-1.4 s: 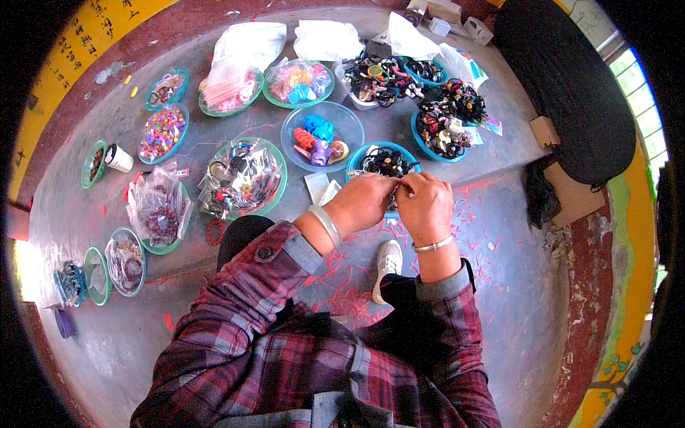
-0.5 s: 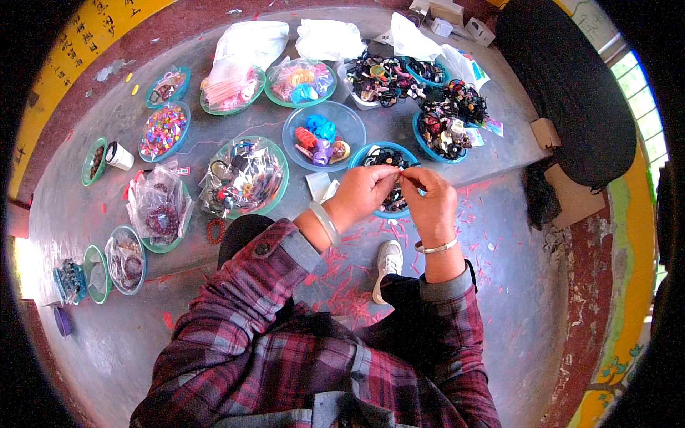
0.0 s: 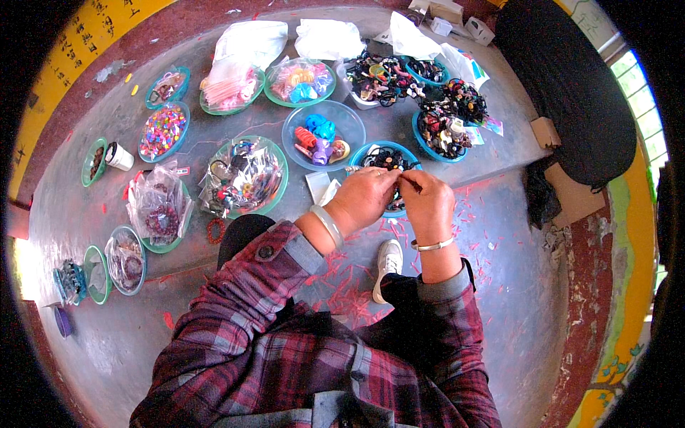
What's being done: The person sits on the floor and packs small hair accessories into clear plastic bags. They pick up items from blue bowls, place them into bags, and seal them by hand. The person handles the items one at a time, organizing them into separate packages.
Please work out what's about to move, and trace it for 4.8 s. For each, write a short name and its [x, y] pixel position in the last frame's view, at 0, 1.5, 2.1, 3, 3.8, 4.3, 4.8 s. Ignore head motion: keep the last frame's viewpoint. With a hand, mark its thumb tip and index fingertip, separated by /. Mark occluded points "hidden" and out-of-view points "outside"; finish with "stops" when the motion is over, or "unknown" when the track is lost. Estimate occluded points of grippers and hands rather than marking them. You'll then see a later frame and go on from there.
small clear plastic bag with hair accessory: [396, 179] [396, 176] [381, 164] [389, 171] [394, 173] [398, 171] [402, 179]
thin red adhesive backing strip: hidden [404, 172] [444, 175] hidden hidden hidden hidden
left hand: [395, 185]/[398, 174] [395, 175]/[400, 174] [374, 153]/[384, 157] [378, 157]/[387, 163] [378, 154]/[390, 158] [378, 155]/[392, 158] [392, 170]/[399, 170]
right hand: [407, 179]/[406, 176] [411, 176]/[409, 175] [459, 178]/[455, 175] [482, 210]/[479, 202] [405, 185]/[407, 170] [410, 179]/[411, 174] [414, 180]/[414, 176]

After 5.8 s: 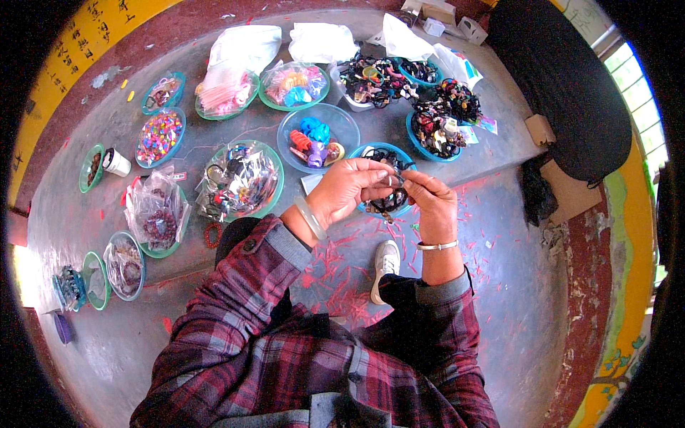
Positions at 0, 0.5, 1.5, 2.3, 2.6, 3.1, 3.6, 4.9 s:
small clear plastic bag with hair accessory: [395, 180] [394, 181] [393, 176] [392, 190] [391, 195] [395, 188] stops
left hand: [380, 169]/[391, 172] [376, 168]/[388, 168] [379, 165]/[388, 165] [390, 194]/[393, 181] [388, 197]/[387, 196] [386, 187]/[384, 189] [383, 177]/[387, 180] [389, 173]/[395, 177]
right hand: [407, 185]/[406, 175] [408, 187]/[403, 182] [404, 182]/[403, 173] [403, 192]/[404, 187] [400, 197]/[402, 191] [405, 191]/[407, 190] [412, 184]/[408, 183] [416, 181]/[411, 184]

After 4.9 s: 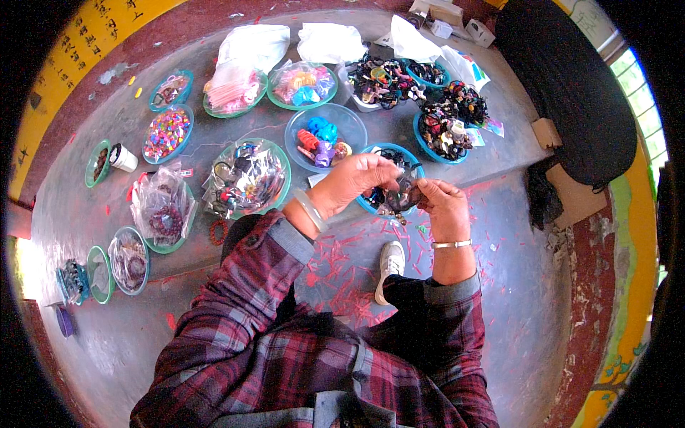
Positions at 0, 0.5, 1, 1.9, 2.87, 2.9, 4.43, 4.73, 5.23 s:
small clear plastic bag with hair accessory: [405, 184] [402, 181] [360, 178] [230, 163] [245, 165] [245, 164] hidden hidden hidden
stack of clear bags with red strips: hidden hidden hidden [317, 201] [317, 201] [317, 201] [333, 193] [336, 194] [331, 185]
left hand: [396, 173]/[401, 177] [398, 194]/[400, 193] [353, 199]/[358, 193] [224, 169]/[224, 165] [235, 174]/[237, 164] [236, 173]/[236, 164] [341, 197]/[334, 196] [330, 204]/[321, 200] [330, 196]/[330, 193]
right hand: [423, 181]/[417, 184] [426, 172]/[418, 173] [435, 162]/[427, 163] [405, 170]/[398, 175] [395, 175]/[388, 180] [394, 175]/[388, 180] [441, 165]/[430, 169] [440, 169]/[430, 174] [414, 173]/[406, 178]

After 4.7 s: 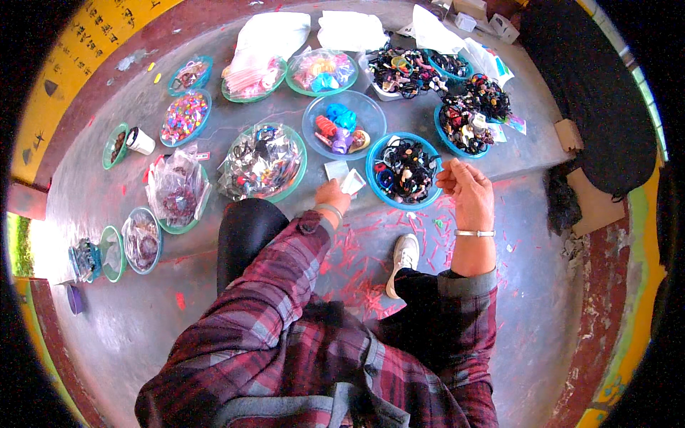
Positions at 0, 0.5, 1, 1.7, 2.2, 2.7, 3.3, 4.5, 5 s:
stack of clear bags with red strips: [352, 183] [347, 173] [411, 165] [414, 172] [405, 179] [401, 175] [394, 172] [398, 175] [364, 175]
left hand: [345, 192]/[337, 188] [345, 184]/[345, 181] [388, 181]/[390, 163] [396, 186]/[406, 178] [402, 181]/[408, 185] [399, 176]/[402, 186] [396, 176]/[402, 182] [399, 182]/[398, 191] [366, 177]/[369, 175]
right hand: [457, 161]/[447, 165] [429, 164]/[422, 168] [413, 165]/[409, 161] [423, 160]/[420, 160] [415, 163]/[411, 160] [416, 166]/[421, 168] [415, 168]/[418, 160] [423, 167]/[420, 164] [450, 160]/[444, 158]

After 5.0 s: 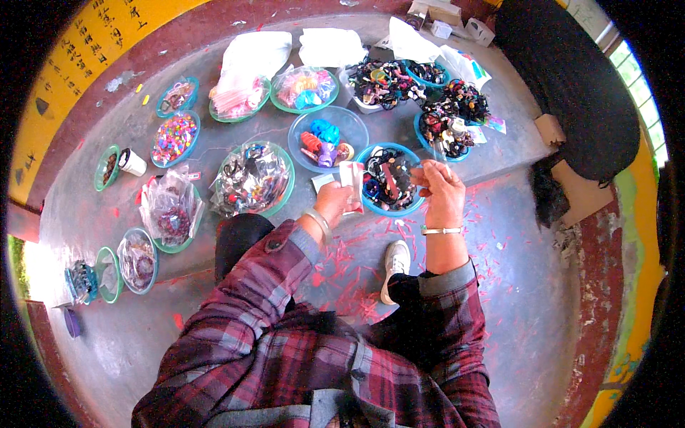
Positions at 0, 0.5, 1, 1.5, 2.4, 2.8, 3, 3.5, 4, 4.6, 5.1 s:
stack of clear bags with red strips: [351, 186] [326, 192] [318, 180] stops
single clear bag with red strip: [399, 180] [387, 182] [393, 178] [388, 180] [387, 175] [389, 169] [388, 166] [388, 168] [390, 172] [391, 172] [385, 177]
left hand: [353, 188]/[357, 186] [327, 195]/[329, 192] [378, 179]/[378, 150] [378, 174]/[382, 177] [383, 174]/[384, 177] [384, 174]/[377, 176] [385, 173]/[379, 177] [385, 173]/[381, 179] [385, 176]/[384, 179] [381, 189]/[375, 191] [380, 185]/[374, 187]
right hand: [430, 164]/[425, 163] [418, 170]/[412, 167] [413, 173]/[409, 162] [404, 174]/[401, 173] [395, 183]/[396, 184] [391, 185]/[391, 185] [392, 184]/[393, 186] [392, 183]/[394, 186] [400, 178]/[402, 177] [401, 190]/[391, 178] [405, 190]/[394, 173]

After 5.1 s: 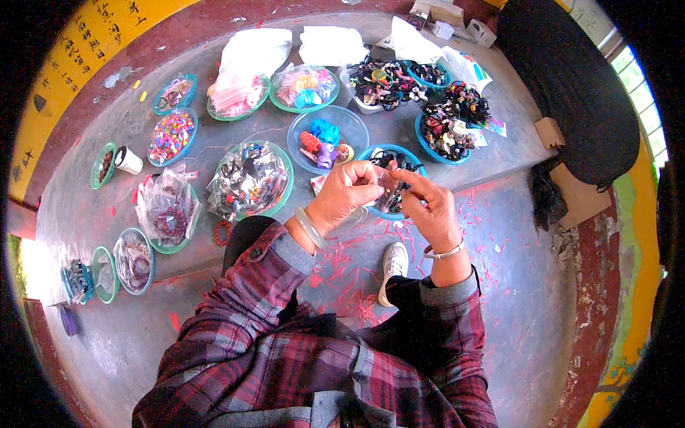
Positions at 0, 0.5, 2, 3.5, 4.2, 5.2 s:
single clear bag with red strip: [386, 182] [385, 170] [393, 179] [391, 190] [393, 179] [363, 150]
left hand: [381, 189]/[375, 192] [374, 174]/[367, 175] [383, 179]/[386, 180] [387, 189]/[391, 181] [386, 178]/[393, 175] [359, 153]/[365, 153]
right hand: [407, 195]/[395, 177] [408, 183]/[399, 178] [396, 196]/[391, 196] [399, 198]/[396, 192] [398, 195]/[395, 188] [412, 170]/[412, 156]

